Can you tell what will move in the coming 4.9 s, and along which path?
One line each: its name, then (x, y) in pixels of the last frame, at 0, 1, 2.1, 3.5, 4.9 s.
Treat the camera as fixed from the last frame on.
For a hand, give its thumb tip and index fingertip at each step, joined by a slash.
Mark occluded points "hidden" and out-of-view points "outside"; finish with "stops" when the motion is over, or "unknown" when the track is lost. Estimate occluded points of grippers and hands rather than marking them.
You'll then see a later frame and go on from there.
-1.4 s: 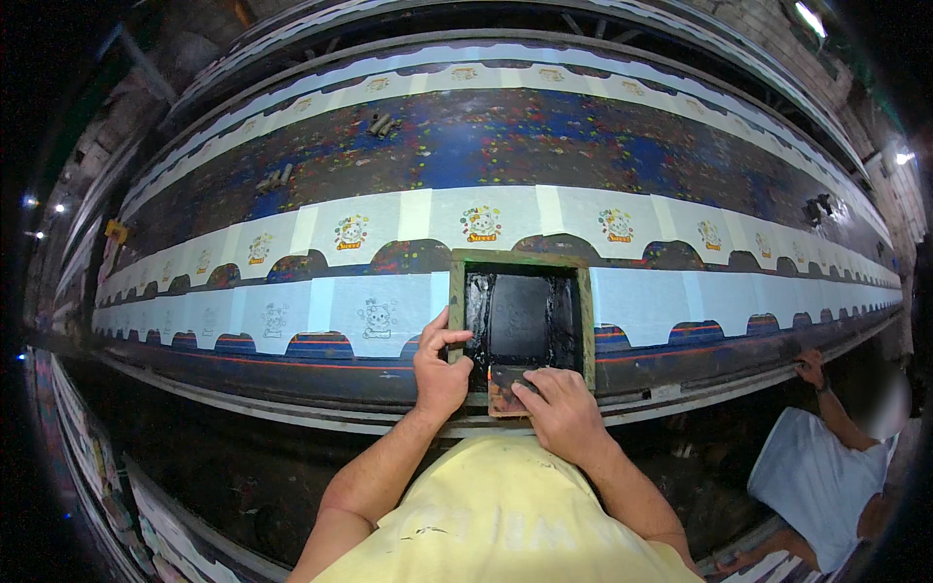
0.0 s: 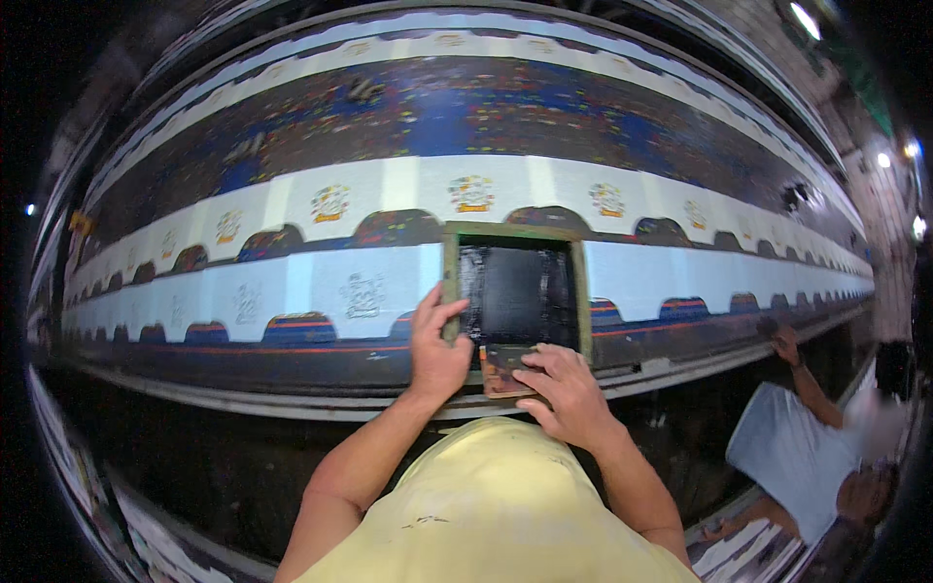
wooden screen printing frame: (515, 299) (632, 293) (631, 299) (712, 292) (710, 290)
wooden squeegee: (510, 370) (640, 352) (638, 284) (720, 341) (677, 332)
left hand: (460, 335)/(463, 303) (586, 325)/(594, 302) (583, 309)/(574, 272) (683, 319)/(689, 299) (680, 314)/(685, 299)
right hand: (531, 399)/(524, 370) (667, 368)/(675, 345) (655, 296)/(640, 278) (734, 346)/(740, 331) (728, 328)/(720, 314)

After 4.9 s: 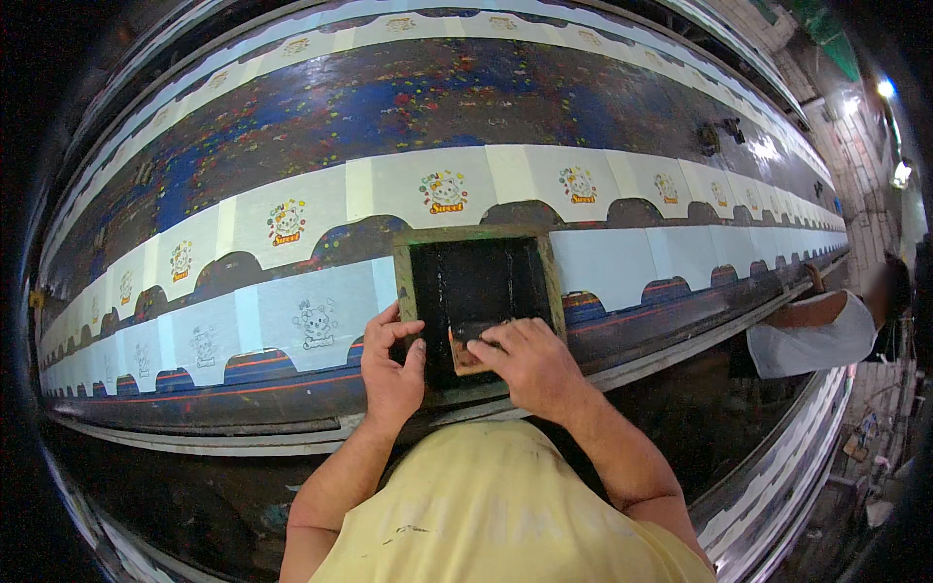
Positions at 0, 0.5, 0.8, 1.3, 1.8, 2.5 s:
wooden screen printing frame: (478, 302) (479, 306) (502, 301) (616, 282) (610, 279) (617, 285)
wooden squeegee: (481, 350) (477, 370) (477, 370) (477, 370) (565, 338) (631, 300)
left hand: (417, 345)/(417, 326) (419, 351)/(419, 322) (442, 352)/(445, 321) (567, 323)/(575, 299) (565, 324)/(568, 298) (567, 306)/(555, 267)
right hand: (500, 364)/(477, 345) (507, 460)/(481, 430) (626, 563)/(619, 578) (708, 402)/(714, 389) (639, 361)/(631, 339) (658, 313)/(664, 293)

